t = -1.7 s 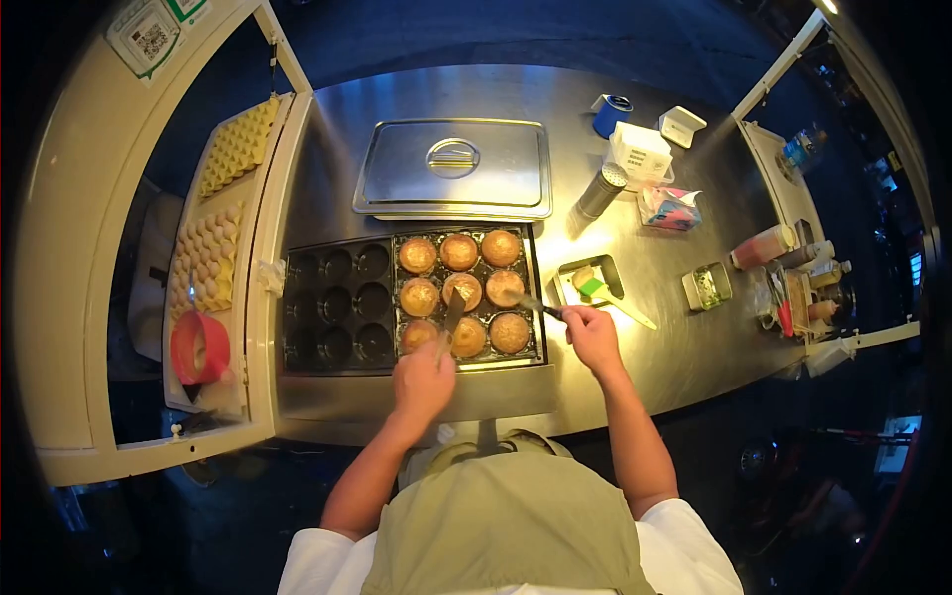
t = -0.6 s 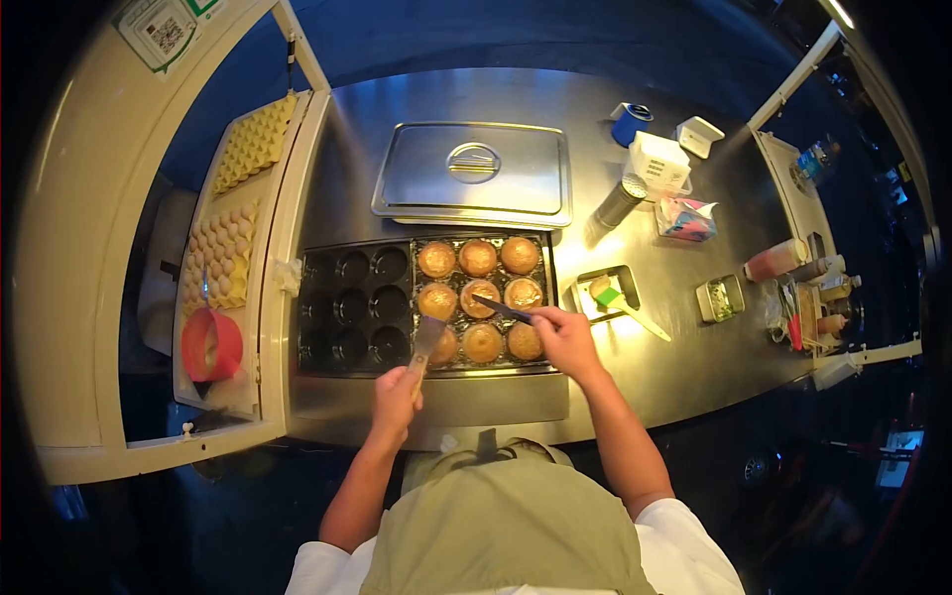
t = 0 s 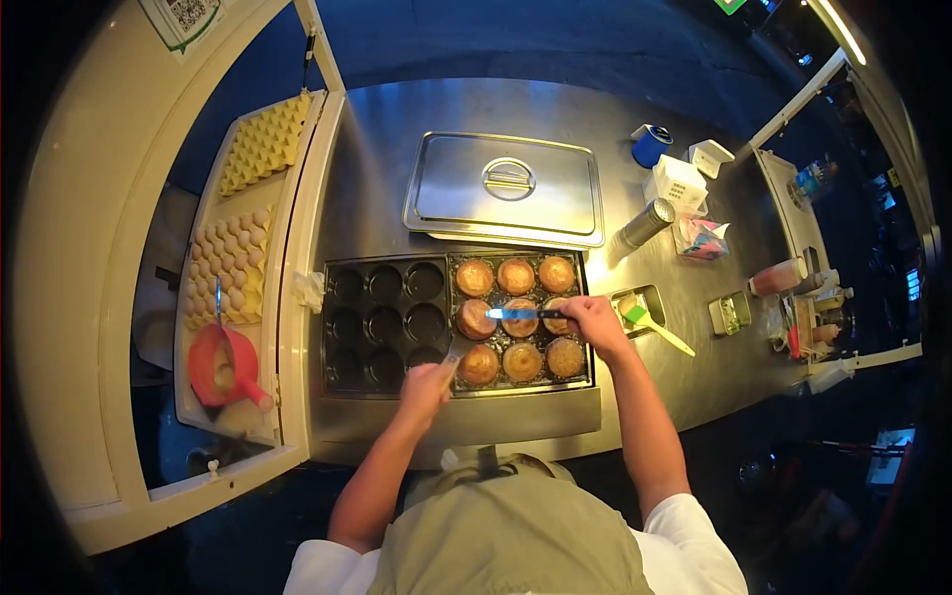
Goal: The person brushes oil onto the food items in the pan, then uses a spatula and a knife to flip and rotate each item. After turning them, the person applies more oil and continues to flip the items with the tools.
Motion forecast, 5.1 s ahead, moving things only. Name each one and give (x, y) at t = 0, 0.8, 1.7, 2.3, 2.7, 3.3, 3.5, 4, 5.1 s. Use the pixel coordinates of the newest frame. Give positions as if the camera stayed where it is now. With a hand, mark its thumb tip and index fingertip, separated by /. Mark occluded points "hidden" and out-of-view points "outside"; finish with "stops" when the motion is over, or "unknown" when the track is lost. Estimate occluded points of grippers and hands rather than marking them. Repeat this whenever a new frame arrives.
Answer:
wooden-handled metal spatula: (451, 358) (445, 401) (453, 406) (452, 410) (447, 410) (446, 405) (432, 358) (445, 310) (445, 302)
black-handled knife: (533, 314) (522, 365) (525, 394) (534, 395) (531, 392) (532, 389) (539, 331) (531, 265) (529, 293)
left hand: (446, 365)/(453, 376) (432, 415)/(442, 422) (456, 426)/(447, 420) (452, 428)/(446, 420) (447, 426)/(442, 418) (448, 424)/(441, 417) (428, 377)/(425, 380) (443, 315)/(438, 339) (449, 318)/(440, 321)
right hand: (563, 304)/(555, 313) (535, 373)/(537, 366) (541, 405)/(538, 401) (544, 405)/(542, 395) (545, 405)/(541, 395) (551, 402)/(547, 392) (556, 346)/(553, 336) (541, 259)/(538, 264) (538, 300)/(535, 293)

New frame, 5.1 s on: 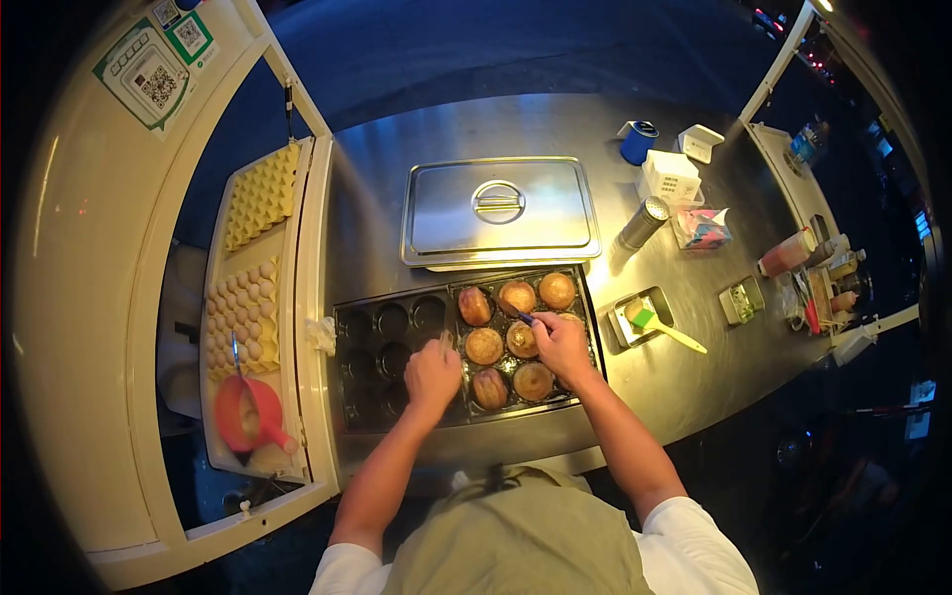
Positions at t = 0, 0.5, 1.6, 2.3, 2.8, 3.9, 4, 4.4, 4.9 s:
wooden-handled metal spatula: (446, 335) (445, 335) (506, 318) (501, 330) (530, 337) (545, 320) (541, 323) (545, 369) (551, 369)
black-handled knife: (525, 317) (546, 309) (566, 315) (567, 318) (599, 301) (608, 309) (608, 309) (615, 340) (630, 332)
left hand: (451, 350)/(444, 353) (449, 352)/(445, 354) (510, 328)/(500, 336) (505, 344)/(493, 346) (531, 335)/(522, 346) (549, 328)/(534, 334) (545, 333)/(530, 339) (540, 376)/(531, 380) (551, 373)/(546, 392)
right hand: (535, 322)/(532, 315) (557, 322)/(557, 313) (576, 320)/(574, 317) (581, 323)/(578, 318) (611, 307)/(610, 309) (622, 316)/(617, 314) (625, 318)/(620, 313) (630, 347)/(626, 345) (653, 339)/(647, 342)

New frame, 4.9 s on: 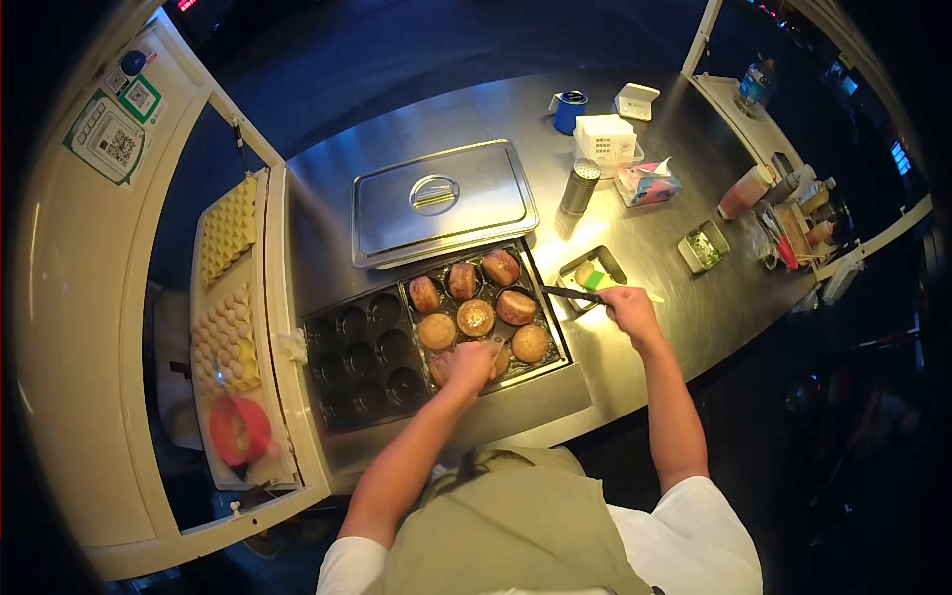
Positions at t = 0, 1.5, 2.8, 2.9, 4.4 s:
wooden-handled metal spatula: (495, 341) (504, 379) (498, 378) (500, 376) (469, 402)
black-handled knife: (574, 293) (569, 333) (570, 352) (567, 353) (522, 337)
left hand: (497, 344)/(494, 364) (499, 388)/(495, 408) (499, 391)/(492, 391) (502, 391)/(495, 389) (462, 414)/(469, 423)
right hand: (598, 295)/(594, 300) (593, 331)/(588, 335) (594, 363)/(589, 360) (591, 363)/(585, 359) (530, 325)/(530, 334)

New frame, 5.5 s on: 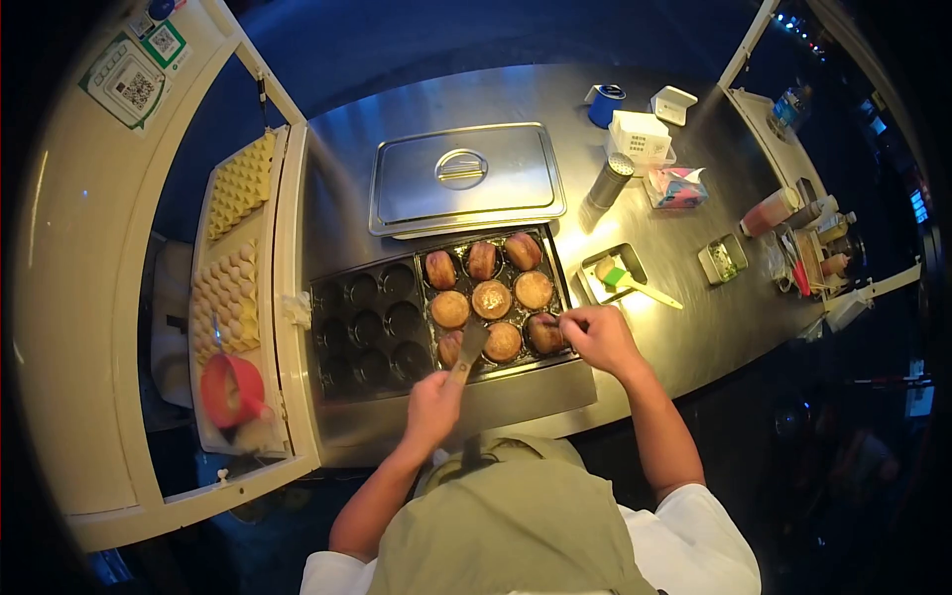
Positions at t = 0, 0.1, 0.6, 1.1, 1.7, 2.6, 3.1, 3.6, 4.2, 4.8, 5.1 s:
wooden-handled metal spatula: (464, 361) (465, 340) (469, 339) (473, 341) (429, 346) (412, 346) (483, 333) (501, 325) (499, 326) (514, 376) (557, 368)
black-handled knife: (553, 323) (537, 291) (540, 289) (528, 318) (485, 303) (479, 324) (565, 284) (571, 276) (578, 297) (531, 374) (564, 375)
left hand: (461, 375)/(461, 391) (464, 355)/(465, 372) (470, 341)/(467, 362) (473, 345)/(470, 362) (425, 356)/(429, 375) (408, 348)/(406, 373) (471, 346)/(474, 361) (502, 328)/(500, 346) (500, 335)/(497, 356) (523, 422)/(520, 393) (558, 457)/(546, 414)
right hand: (567, 326)/(561, 324) (553, 299)/(553, 297) (574, 280)/(566, 286) (539, 333)/(537, 320) (492, 305)/(496, 306) (496, 328)/(492, 322) (579, 290)/(577, 289) (593, 267)/(589, 273) (609, 301)/(602, 298) (544, 404)/(538, 399) (560, 412)/(560, 401)

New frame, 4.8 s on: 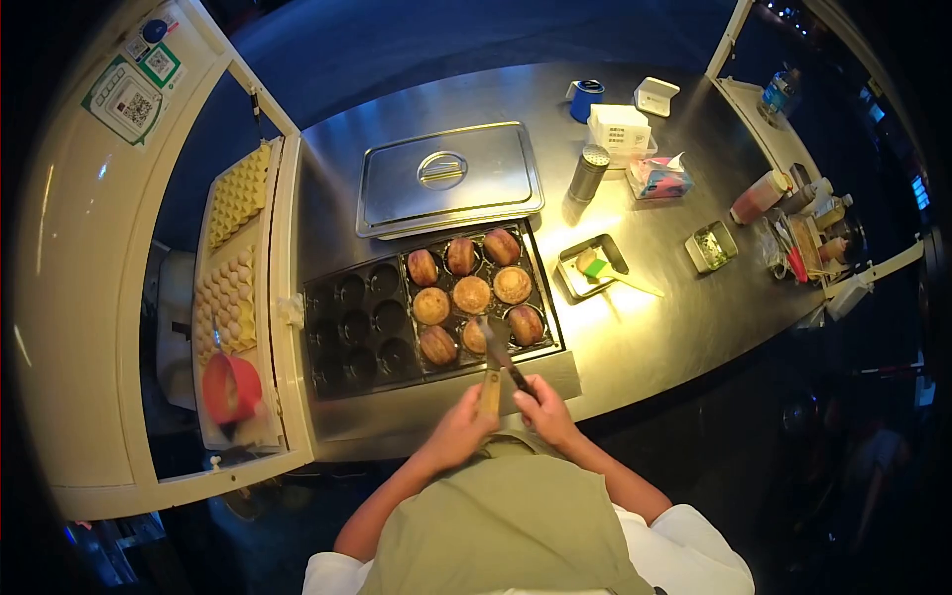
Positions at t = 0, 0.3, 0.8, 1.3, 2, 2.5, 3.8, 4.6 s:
wooden-handled metal spatula: (492, 367) (537, 359) (617, 340) stops
black-handled knife: (510, 366) (543, 366) (608, 339) stops
left hand: (495, 411)/(494, 383) (531, 447)/(519, 403) (471, 472)/(473, 461) (468, 422)/(483, 416) (519, 389)/(536, 384) (539, 353)/(559, 353) (478, 474)/(484, 484) (533, 485)/(530, 480)
right hand: (518, 393)/(513, 389) (534, 401)/(536, 391) (616, 381)/(643, 361) (613, 512)/(630, 495) (652, 514)/(655, 513) (653, 489)/(655, 486) (656, 498)/(652, 499) (681, 209)/(679, 206)

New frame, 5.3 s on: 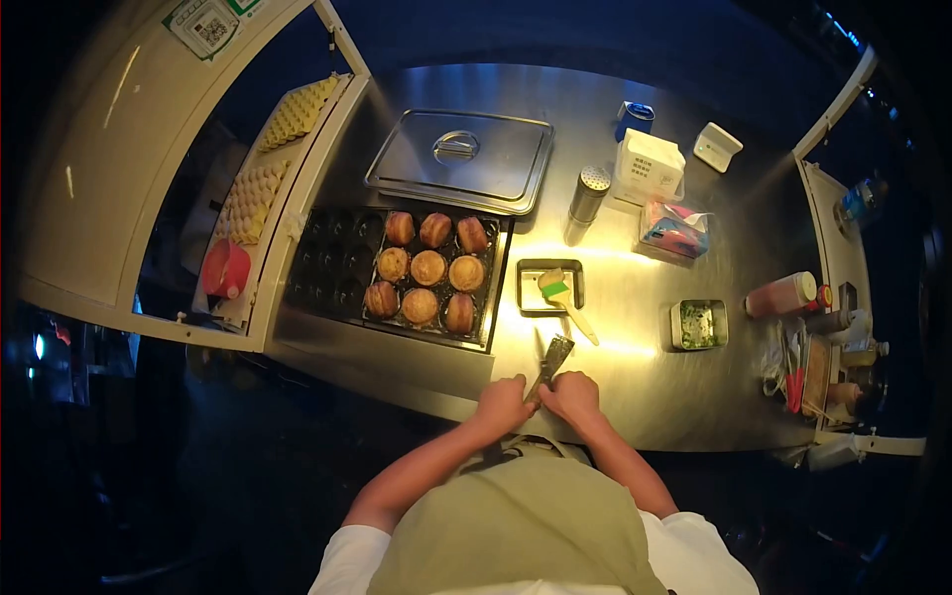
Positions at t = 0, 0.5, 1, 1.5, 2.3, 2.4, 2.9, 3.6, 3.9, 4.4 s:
wooden-handled metal spatula: (546, 370) (513, 387) (379, 346) (384, 345) (383, 328) (383, 327) (395, 292) (402, 289) (388, 285) (424, 293)
black-handled knife: (543, 361) (543, 367) (437, 309) (450, 296) (443, 332) (449, 330) (452, 265) (439, 287) (478, 278) (503, 272)
round golden egg cake: (428, 268) (428, 268) (428, 268) (428, 268) (428, 268) (428, 268) (428, 268) (417, 262) (407, 258) (407, 258)
left hand: (533, 402)/(521, 392) (492, 410)/(483, 400) (354, 369)/(359, 369) (361, 352)/(364, 357) (355, 348)/(352, 342) (355, 347)/(353, 342) (374, 300)/(375, 308) (389, 296)/(387, 290) (370, 297)/(371, 286) (407, 297)/(403, 308)
right hand: (542, 386)/(560, 396) (560, 401)/(554, 392) (425, 318)/(435, 312) (462, 291)/(471, 307) (442, 333)/(448, 337) (450, 333)/(456, 337) (451, 262)/(462, 269) (431, 290)/(438, 291) (474, 287)/(478, 286) (519, 272)/(516, 287)

